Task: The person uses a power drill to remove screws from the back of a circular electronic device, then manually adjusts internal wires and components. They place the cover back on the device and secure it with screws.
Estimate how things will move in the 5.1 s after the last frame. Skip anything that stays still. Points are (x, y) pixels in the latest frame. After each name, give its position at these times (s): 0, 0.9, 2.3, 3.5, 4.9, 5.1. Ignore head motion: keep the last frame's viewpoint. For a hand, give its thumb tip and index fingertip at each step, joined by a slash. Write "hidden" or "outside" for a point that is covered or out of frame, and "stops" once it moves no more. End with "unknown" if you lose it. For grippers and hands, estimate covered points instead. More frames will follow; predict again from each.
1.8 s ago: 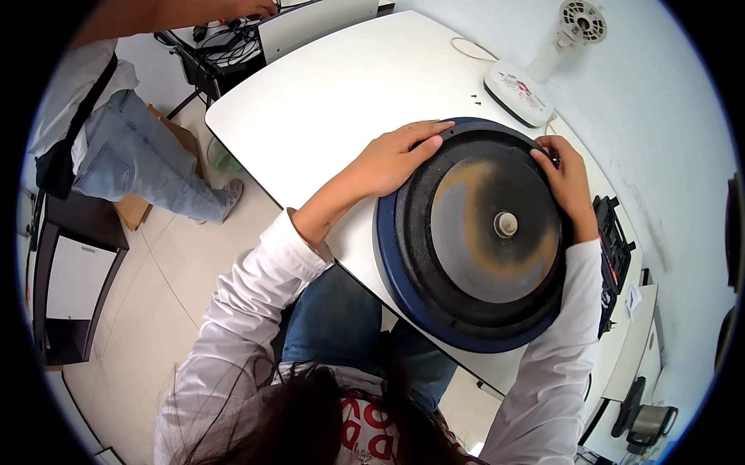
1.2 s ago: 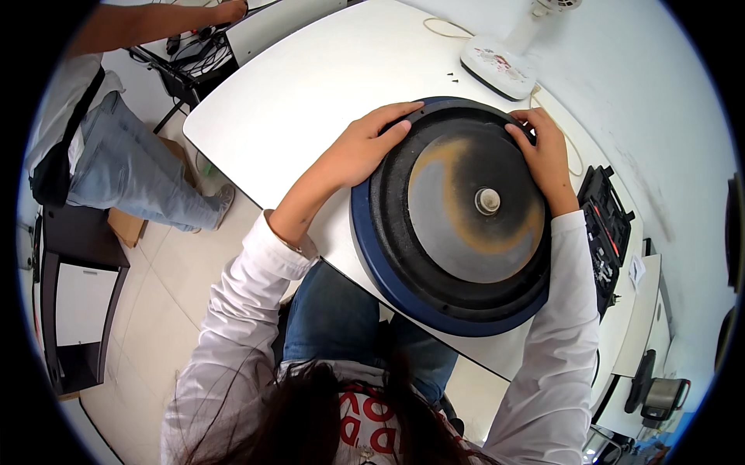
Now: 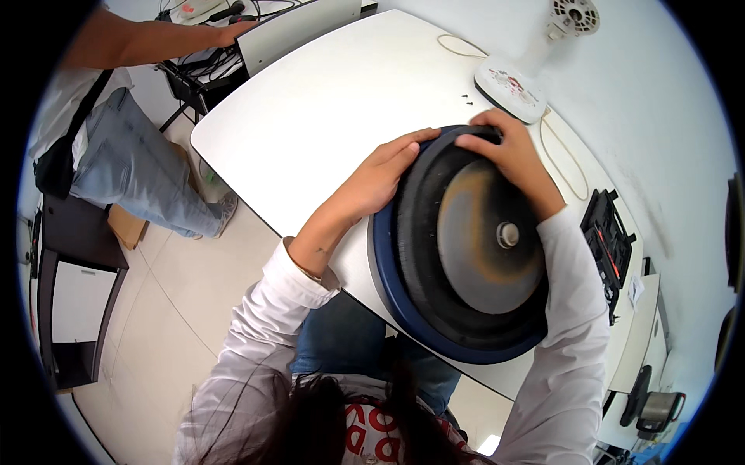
round black heating plate: (483, 236) (513, 230) (489, 243) (478, 251) (480, 250) (488, 255)
left hand: (421, 137)/(440, 135) (425, 137)/(442, 130) (415, 215)/(393, 166) (418, 230)/(396, 160) (401, 320)/(406, 283) (410, 319)/(409, 279)
right hand: (459, 139)/(471, 131) (487, 124)/(496, 119) (452, 166)/(444, 149) (443, 170)/(433, 152) (481, 358)/(489, 330) (479, 359)/(489, 337)

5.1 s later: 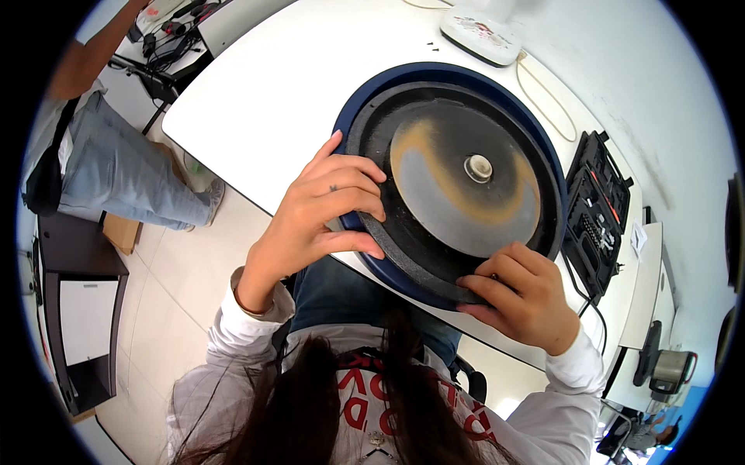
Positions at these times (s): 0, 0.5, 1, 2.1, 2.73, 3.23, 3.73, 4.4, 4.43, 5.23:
round black heating plate: (459, 188) (461, 169) (461, 173) (456, 168) (449, 173) (448, 176) (449, 172) (454, 182) stops
left hand: (380, 266)/(374, 221) (372, 188)/(334, 113) (366, 93)/(351, 82) (371, 95)/(376, 78) (364, 99)/(370, 76) (368, 99)/(375, 74) (372, 97)/(380, 73) (362, 158)/(368, 123) (358, 162)/(365, 126) (354, 149)/(383, 102)
right hand: (466, 309)/(473, 282) (496, 266)/(527, 241) (479, 273)/(508, 257) (475, 275)/(500, 262) (461, 295)/(475, 271) (483, 290)/(485, 275) (433, 282)/(438, 268) (535, 246)/(534, 226) (547, 234)/(545, 214) (535, 159)/(532, 145)

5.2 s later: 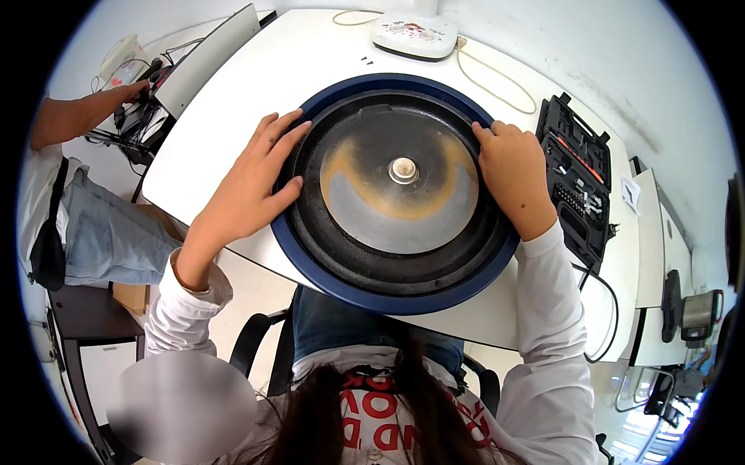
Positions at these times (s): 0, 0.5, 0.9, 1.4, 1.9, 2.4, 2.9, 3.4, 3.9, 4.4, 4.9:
small black screw: hidden hidden hidden hidden hidden hidden (367, 87) (367, 87) (367, 82) (335, 77) (412, 207)
left hand: (295, 181)/(311, 130) (290, 185)/(304, 128) (294, 182)/(307, 132) (252, 175)/(261, 151) (238, 195)/(267, 179) (260, 201)/(282, 174) (265, 150)/(275, 146) (359, 83)/(361, 75) (368, 88)/(371, 86) (325, 86)/(329, 77) (388, 214)/(399, 197)
right hand: (486, 140)/(480, 127) (489, 145)/(478, 129) (479, 142)/(475, 130) (610, 180)/(610, 185) (551, 258)/(552, 223) (525, 313)/(521, 277) (552, 225)/(552, 210) (559, 225)/(541, 220) (547, 205)/(536, 205) (607, 210)/(619, 193) (617, 220)/(637, 222)

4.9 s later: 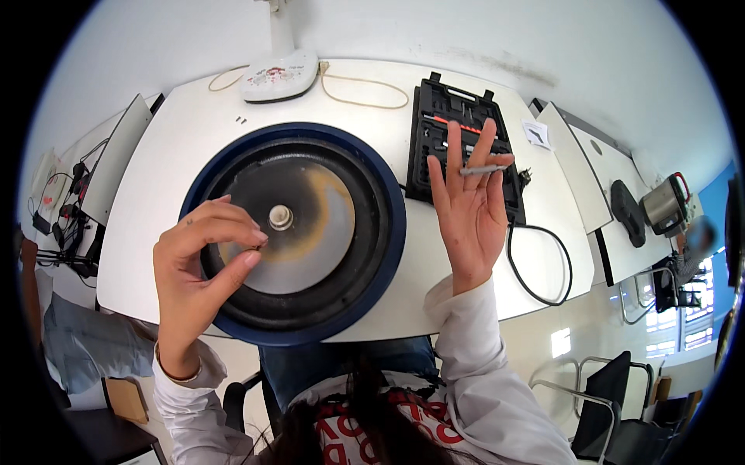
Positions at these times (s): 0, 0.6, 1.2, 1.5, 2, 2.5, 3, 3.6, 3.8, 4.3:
small black screw: (258, 248) (290, 287) (284, 294) (287, 307) (291, 281) (299, 272) (300, 267) (321, 265) (353, 253) (366, 291)
metal screwdriver bit: (482, 170) (354, 272) (310, 284) (307, 301) (334, 271) (333, 266) (332, 262) (348, 263) (371, 255) (384, 283)
left hand: (254, 259)/(253, 242) (296, 294)/(283, 276) (291, 300)/(282, 289) (294, 316)/(282, 306) (298, 297)/(293, 275) (296, 280)/(297, 268) (303, 281)/(300, 261) (314, 282)/(310, 236) (292, 274)/(280, 225) (181, 297)/(158, 271)
right hand: (502, 168)/(522, 159) (347, 277)/(341, 256) (318, 291)/(309, 278) (315, 305)/(307, 295) (325, 280)/(325, 262) (326, 276)/(326, 257) (327, 271)/(329, 254) (343, 272)/(345, 258) (364, 262)/(363, 248) (386, 287)/(381, 275)

